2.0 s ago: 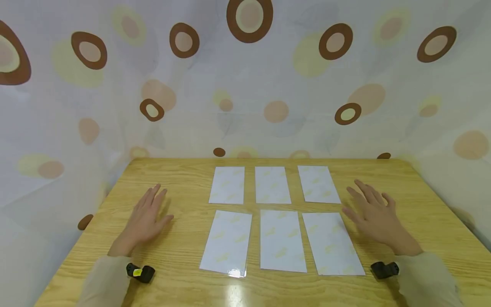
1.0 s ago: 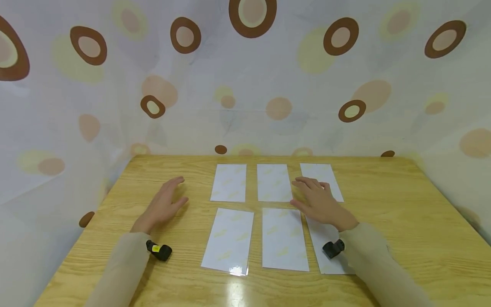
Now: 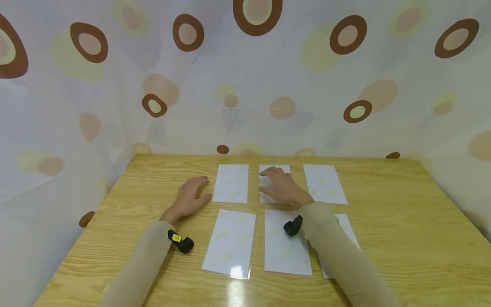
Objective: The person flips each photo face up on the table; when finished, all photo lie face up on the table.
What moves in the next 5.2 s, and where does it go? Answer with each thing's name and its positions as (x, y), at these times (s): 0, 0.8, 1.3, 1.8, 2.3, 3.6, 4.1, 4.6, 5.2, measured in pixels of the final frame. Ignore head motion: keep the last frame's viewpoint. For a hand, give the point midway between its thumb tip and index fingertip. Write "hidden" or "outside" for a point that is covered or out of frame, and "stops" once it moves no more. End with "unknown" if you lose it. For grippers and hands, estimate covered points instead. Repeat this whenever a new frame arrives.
left hand: (217, 186) (224, 189) (224, 189) (223, 189) (218, 181) (231, 165) (235, 180) (230, 183) (228, 182)
right hand: (265, 180) (250, 171) (247, 172) (246, 167) (243, 160) (229, 161) (241, 167) (244, 166) (251, 178)

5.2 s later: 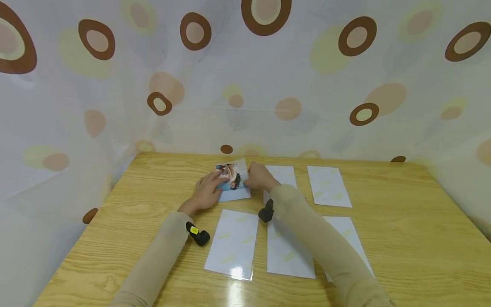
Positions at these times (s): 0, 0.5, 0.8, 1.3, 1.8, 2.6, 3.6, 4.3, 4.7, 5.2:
left hand: (232, 183) (232, 182) (234, 182) (233, 182) (238, 183) (262, 178) (278, 184) stops
right hand: (255, 179) (254, 178) (254, 174) (267, 169) (299, 177) (294, 185) (296, 178) (299, 179) (290, 177) (291, 175)

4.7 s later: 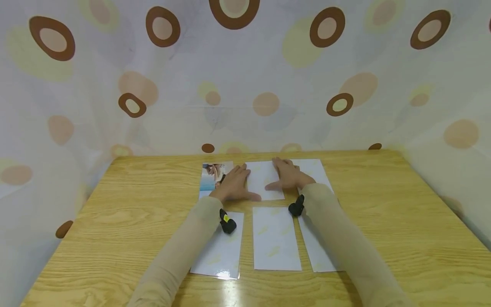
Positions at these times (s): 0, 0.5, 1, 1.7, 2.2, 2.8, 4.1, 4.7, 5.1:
photo of person in red sweater: (264, 181) (264, 181) (264, 181) (264, 181) (264, 181) (264, 181) (268, 174) (266, 169) (263, 170)
left hand: (260, 182) (260, 183) (260, 183) (260, 183) (260, 183) (260, 182) (262, 178) (257, 163) (259, 157)
right hand: (273, 172) (274, 170) (274, 171) (275, 167) (274, 169) (273, 165) (275, 156) (274, 154) (262, 159)

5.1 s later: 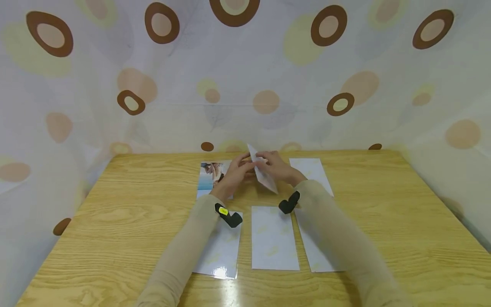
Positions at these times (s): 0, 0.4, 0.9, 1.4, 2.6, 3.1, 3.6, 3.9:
left hand: (258, 157) (265, 155) (266, 172) (267, 181) (276, 174) (300, 176) (308, 183) (308, 183)
right hand: (261, 158) (263, 153) (273, 160) (276, 164) (303, 169) (314, 169) stops

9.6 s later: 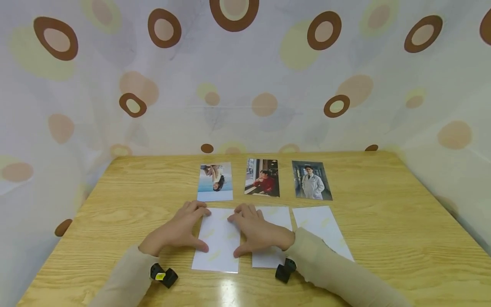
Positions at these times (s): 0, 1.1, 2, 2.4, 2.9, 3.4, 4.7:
left hand: (217, 227) (217, 225) (216, 212) (223, 197) (231, 223) (218, 232) (254, 231)
right hand: (236, 233) (235, 234) (234, 232) (226, 220) (232, 213) (240, 208) (275, 218)

